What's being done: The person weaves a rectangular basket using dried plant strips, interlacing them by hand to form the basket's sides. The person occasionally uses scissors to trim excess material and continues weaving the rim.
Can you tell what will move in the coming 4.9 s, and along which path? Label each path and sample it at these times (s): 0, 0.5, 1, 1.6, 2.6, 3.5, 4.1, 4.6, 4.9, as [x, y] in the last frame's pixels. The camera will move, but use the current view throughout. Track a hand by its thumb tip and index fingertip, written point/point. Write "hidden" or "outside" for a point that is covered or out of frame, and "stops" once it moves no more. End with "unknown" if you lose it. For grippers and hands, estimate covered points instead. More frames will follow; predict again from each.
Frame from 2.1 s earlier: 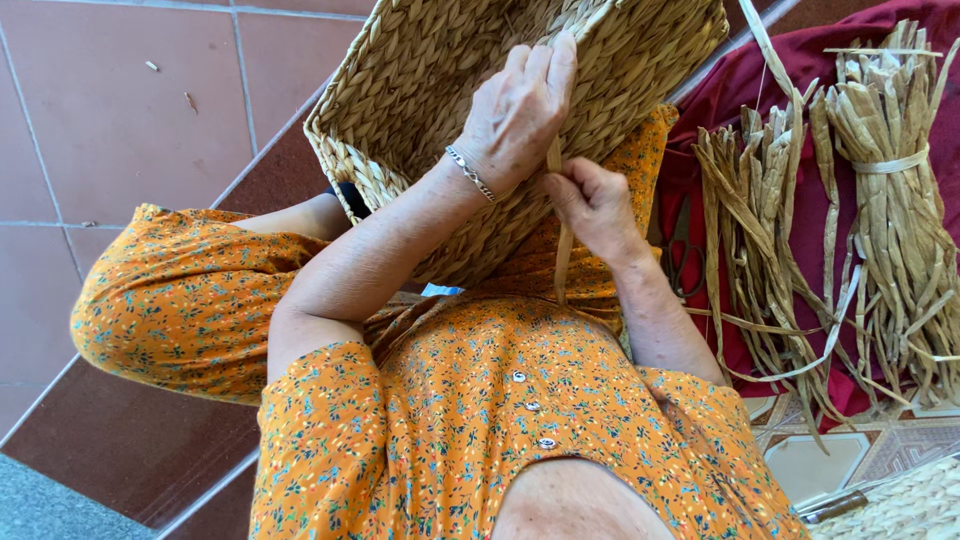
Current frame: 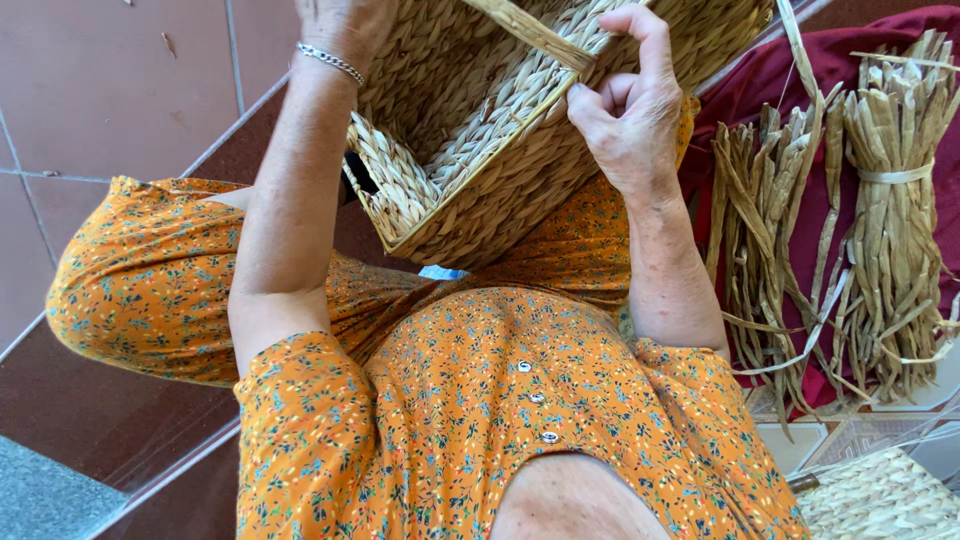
rectangular woven basket: [525, 112] [516, 110] [514, 108] [515, 107] [522, 100] [512, 82] [523, 82] [525, 98] [529, 101]
dried plant strip: hidden [526, 23] [538, 23] [545, 24] [593, 160] [587, 185] [530, 27] [526, 30] [523, 32]
right hand: [580, 90]/[611, 29] [573, 88]/[626, 28] [570, 85]/[581, 76] [570, 87]/[581, 93] [636, 207]/[653, 159] [573, 164]/[586, 178] [580, 51]/[593, 8] [569, 109]/[574, 80] [586, 111]/[565, 80]

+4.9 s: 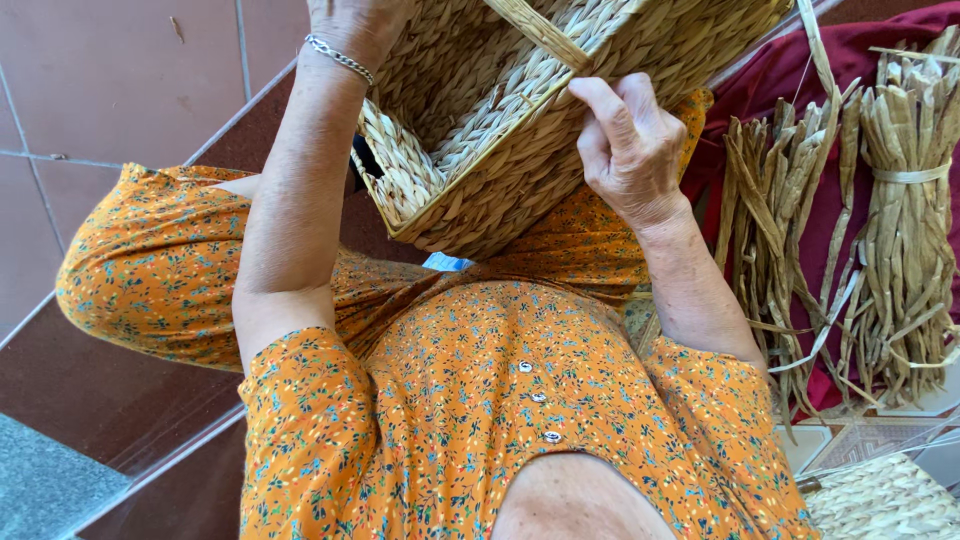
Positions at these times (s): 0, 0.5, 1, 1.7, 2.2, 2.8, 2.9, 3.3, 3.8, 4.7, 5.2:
rectangular woven basket: [540, 98] [533, 98] [534, 94] [533, 91] [535, 86] [541, 14] [536, 1] [532, 17] [552, 32] [533, 79] [540, 96]
dried plant strip: [536, 23] [531, 27] [539, 25] [532, 18] [538, 12] [594, 121] [595, 125] [596, 136] [581, 86] [529, 147] [516, 20]
right hand: [600, 109]/[579, 77] [603, 114]/[587, 76] [601, 113]/[591, 73] [579, 97]/[594, 79] [582, 86]/[599, 76] [645, 166]/[636, 176] [648, 195]/[643, 202] [639, 211]/[645, 200] [579, 97]/[589, 102] [527, 174]/[556, 184] [579, 81]/[598, 40]

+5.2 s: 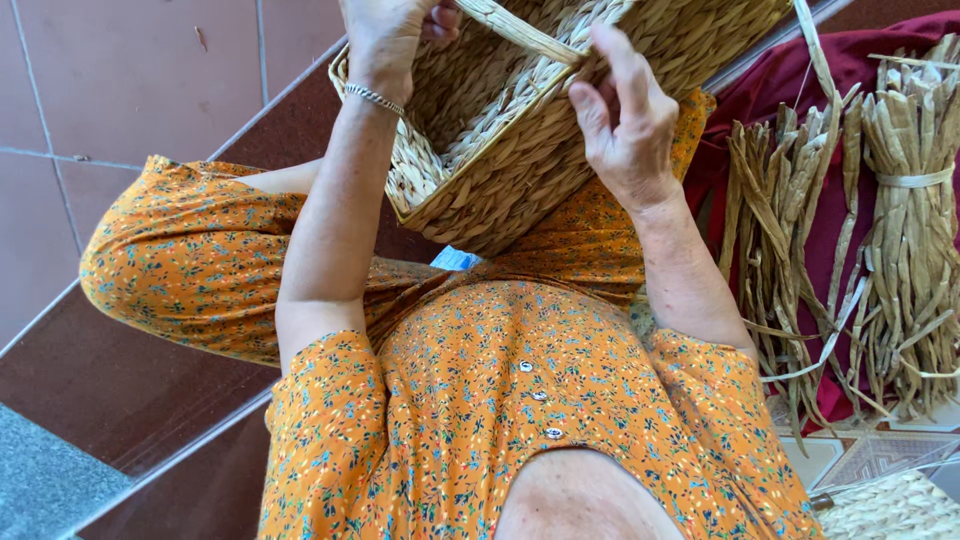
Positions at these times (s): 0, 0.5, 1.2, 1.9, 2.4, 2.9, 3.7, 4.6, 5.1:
dried plant strip: [518, 30] [524, 39] [534, 35] [553, 29] [548, 52] [571, 155] [552, 157] [525, 46] [529, 55]
left hand: outside outside/[456, 28] [548, 67]/[540, 34] [562, 83]/[563, 45] [552, 84]/[568, 29] [542, 84]/[548, 63] [541, 87]/[533, 78] outside/[479, 4] [459, 24]/[458, 41]
right hand: [578, 83]/[594, 43] [584, 111]/[564, 87] [589, 113]/[571, 91] [558, 93]/[580, 86] [574, 101]/[584, 102] [587, 244]/[600, 234] [542, 144]/[558, 160] [561, 93]/[574, 51] [572, 117]/[547, 94]

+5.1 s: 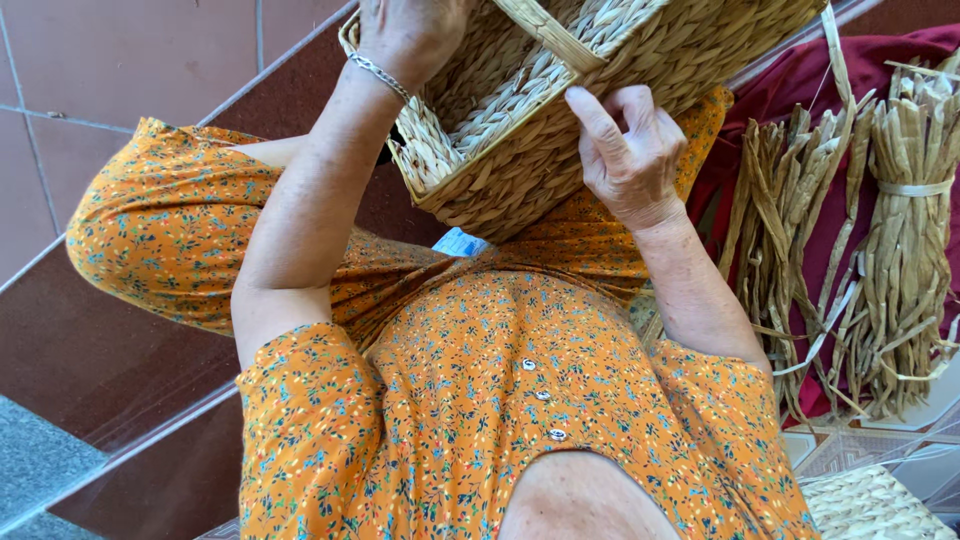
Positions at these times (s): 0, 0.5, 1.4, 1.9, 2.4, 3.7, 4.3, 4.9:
rectangular woven basket: [562, 90] [559, 87] [558, 79] [558, 78] [572, 86] [568, 72] [592, 134] [650, 116]
dried plant strip: [547, 33] [543, 33] [542, 45] [553, 83] [596, 158] [634, 155] [628, 165] [628, 165]
dark metal scissors: hidden hidden hidden hidden hidden [773, 225] [779, 310] [716, 99]
left hand: outside/[471, 10] [553, 75]/[554, 51] [557, 79]/[571, 60] [548, 93]/[569, 64] [559, 100]/[564, 81] [540, 68]/[537, 68] [580, 116]/[580, 119] [628, 142]/[624, 139]
right hand: [592, 112]/[571, 87] [592, 111]/[575, 85] [568, 93]/[585, 94] [588, 126]/[598, 139] [622, 215]/[633, 215] [696, 227]/[709, 222] [757, 299]/[774, 280] [771, 196]/[752, 103]

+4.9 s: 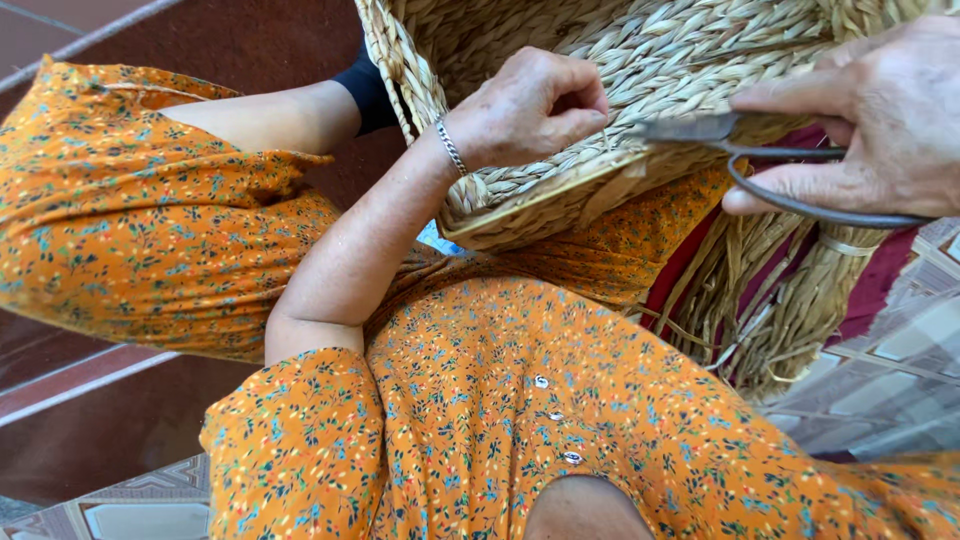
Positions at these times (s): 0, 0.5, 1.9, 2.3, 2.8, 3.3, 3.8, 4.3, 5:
rectangular woven basket: [630, 90] [606, 95] [648, 62] [672, 48] [619, 42] [617, 75] [627, 79] [629, 80] [630, 86]
dried plant strip: [618, 187] hidden [646, 216] [619, 246] outside [625, 66] [630, 67] [640, 89] [654, 103]
dark metal scissors: [758, 158] [657, 154] [721, 274] [703, 313] stops
left hand: [600, 119]/[595, 114] [630, 129]/[625, 121] [602, 152]/[655, 93] [607, 147]/[633, 119] [588, 13]/outside [577, 17]/outside [595, 40]/[606, 18] [613, 96]/[622, 66] [618, 101]/[630, 70]
right hand: [745, 213]/[745, 94] [692, 219]/[712, 138] [654, 241]/[687, 227] [674, 230]/[704, 214] [692, 139]/[717, 121] [632, 114]/[655, 115] [632, 103]/[663, 126] [633, 108]/[663, 125] [624, 122]/[651, 137]

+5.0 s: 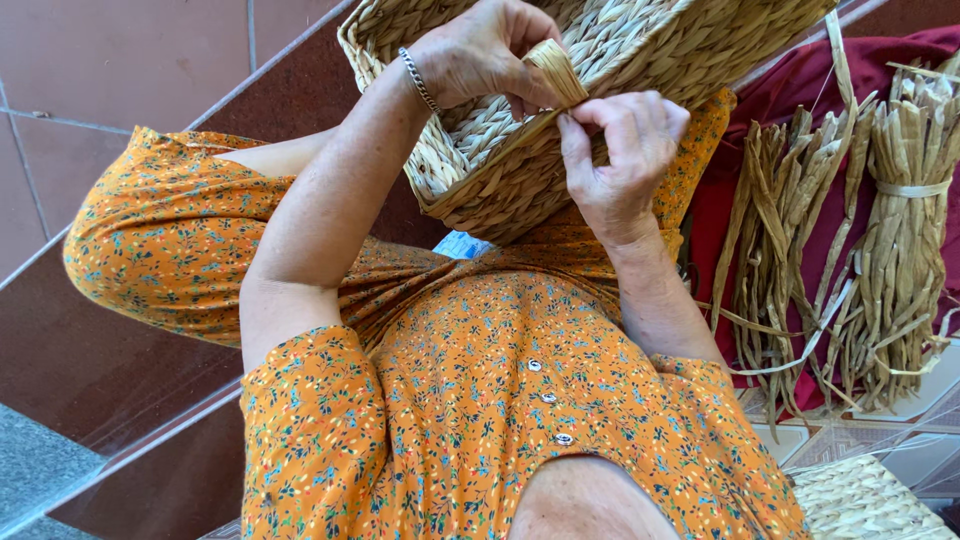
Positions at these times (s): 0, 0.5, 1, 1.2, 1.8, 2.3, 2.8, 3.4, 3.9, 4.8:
dried plant strip: [555, 72] [561, 148] [567, 136] [558, 123] [550, 140] [503, 52] [536, 80] [544, 80] [548, 86] [531, 150]
left hand: [558, 98]/[567, 75] [552, 99]/[564, 90] [555, 109]/[550, 95] [538, 125]/[549, 94] [537, 132]/[537, 104] [520, 53]/[519, 61] [487, 80]/[506, 56] [537, 98]/[542, 76] [543, 105]/[541, 84] [532, 115]/[538, 93]
right hand: [561, 111]/[582, 117] [568, 203]/[577, 201] [569, 154]/[560, 157] [551, 147]/[564, 171] [527, 176]/[555, 199] [559, 91]/[570, 54] [553, 106]/[579, 60] [557, 110]/[584, 66] [550, 111]/[577, 101] [530, 182]/[538, 180]

